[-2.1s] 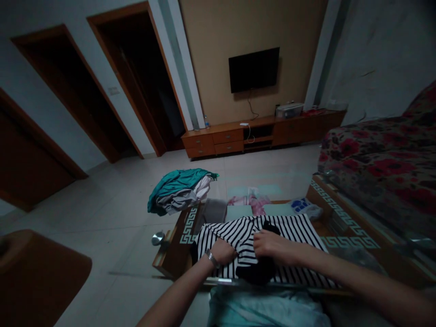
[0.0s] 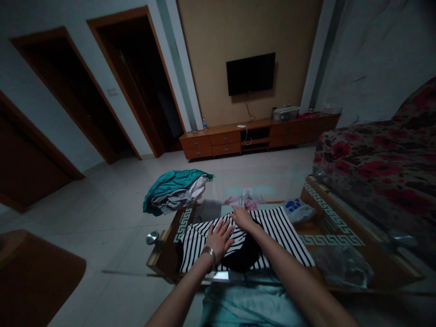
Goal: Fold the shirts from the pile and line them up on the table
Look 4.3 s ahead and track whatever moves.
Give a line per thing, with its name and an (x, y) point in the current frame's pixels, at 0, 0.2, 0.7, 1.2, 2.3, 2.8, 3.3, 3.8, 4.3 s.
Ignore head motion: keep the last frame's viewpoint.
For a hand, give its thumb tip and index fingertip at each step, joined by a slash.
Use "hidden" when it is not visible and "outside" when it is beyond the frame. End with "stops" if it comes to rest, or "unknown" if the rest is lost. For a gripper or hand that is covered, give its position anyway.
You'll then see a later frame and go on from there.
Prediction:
black and white striped shirt: (245, 241) (243, 242) (238, 248) (225, 255) (165, 263) (162, 272) (177, 266) (192, 256) (202, 254)
left hand: (232, 240)/(234, 228) (232, 240)/(233, 227) (230, 234)/(232, 225) (252, 239)/(252, 226) unknown
right hand: (231, 213)/(231, 208) (230, 221)/(229, 215) (286, 228)/(289, 221) (289, 233)/(291, 230) (189, 235)/(193, 219) (201, 229)/(200, 223) (212, 251)/(211, 235) (216, 244)/(213, 233) (232, 217)/(233, 212)

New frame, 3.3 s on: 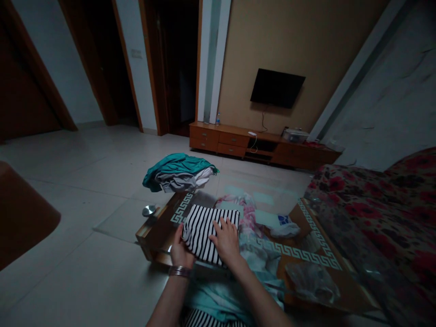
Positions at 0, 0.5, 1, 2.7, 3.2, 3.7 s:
black and white striped shirt: (210, 234) (222, 230) (226, 231) hidden (372, 222) (372, 222)
teal Suzhou Marathon T-shirt: (177, 166) (177, 166) (177, 166) (177, 166) (178, 165) (205, 185)
right hand: (212, 236)/(213, 222) (217, 231)/(215, 221) (235, 212)/(236, 208) unknown

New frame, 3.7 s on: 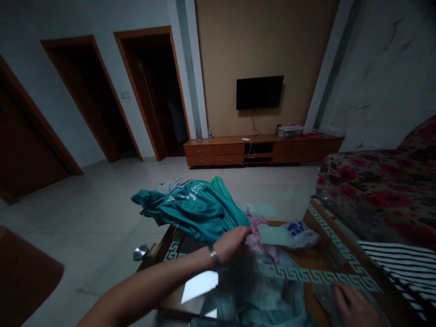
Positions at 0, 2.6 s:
teal Suzhou Marathon T-shirt: (198, 211) (223, 244)
left hand: (243, 242)/(246, 232) (167, 221)/(170, 216)
right hand: (338, 296)/(331, 291) (238, 324)/(234, 318)

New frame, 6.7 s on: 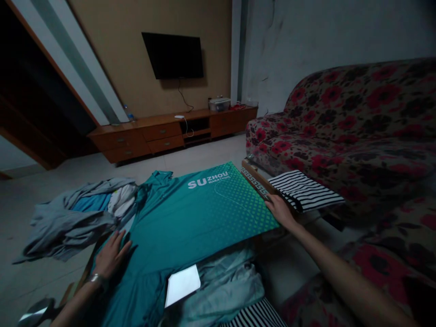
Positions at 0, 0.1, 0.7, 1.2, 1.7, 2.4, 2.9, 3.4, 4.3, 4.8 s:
teal Suzhou Marathon T-shirt: (191, 223) (191, 223) (191, 237) (201, 231) (207, 223) (207, 219) (207, 220) (208, 220) (204, 218) (202, 221)
left hand: (128, 243)/(127, 233) (127, 256)/(127, 243) outside (148, 244)/(155, 234) (164, 182)/(160, 181) (160, 174)/(157, 176) (170, 172)/(167, 172) (178, 171)/(176, 169) (173, 183)/(173, 182) (178, 188)/(176, 182)
right hand: (267, 203)/(266, 198) (274, 210)/(277, 207) (288, 224)/(288, 219) (266, 200)/(262, 197) (225, 171)/(223, 171) (225, 173)/(222, 174) (225, 173)/(222, 173) (225, 173)/(222, 174) (216, 173)/(217, 168) (233, 166)/(235, 163)

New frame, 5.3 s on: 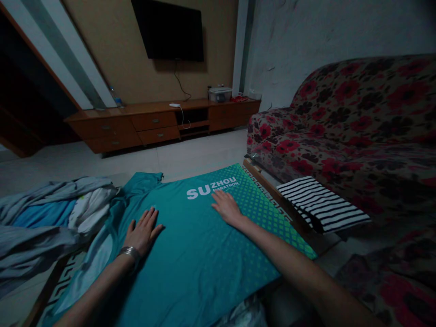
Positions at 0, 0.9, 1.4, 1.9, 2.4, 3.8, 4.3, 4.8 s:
teal Suzhou Marathon T-shirt: (187, 245) (187, 266) (187, 280) (197, 304) (187, 288) (186, 326) (183, 254) (194, 251)
left hand: (159, 227)/(158, 213) outside outside/(150, 322) outside outside unknown
right hand: (211, 207)/(211, 198) (284, 243)/(280, 229) (252, 309)/(242, 282) outside/(310, 291) (315, 288)/(305, 272) (382, 267)/(356, 249) (270, 180)/(265, 182) (252, 184)/(252, 183)

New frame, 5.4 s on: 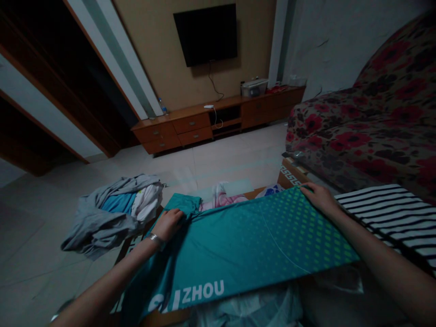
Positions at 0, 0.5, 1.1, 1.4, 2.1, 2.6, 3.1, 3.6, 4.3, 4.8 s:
teal Suzhou Marathon T-shirt: (232, 250) (233, 248) (229, 252) (228, 247) (223, 241) (223, 243) (217, 244) (213, 246) (242, 269) (229, 291)
left hand: (178, 222)/(183, 218) (170, 201)/(169, 195) (148, 230)/(147, 232) (183, 221)/(186, 214) (202, 208)/(201, 210) (210, 224)/(207, 207) (209, 230)/(204, 212) (212, 254)/(210, 232) (199, 323)/(193, 284) outside
right hand: (301, 188)/(300, 186) (301, 189)/(299, 187) (301, 188)/(300, 185) (300, 191)/(299, 181) (298, 180)/(295, 178) (288, 189)/(286, 181) (290, 197)/(289, 186) (307, 221)/(301, 206) (336, 257)/(326, 242) (278, 261)/(273, 238)

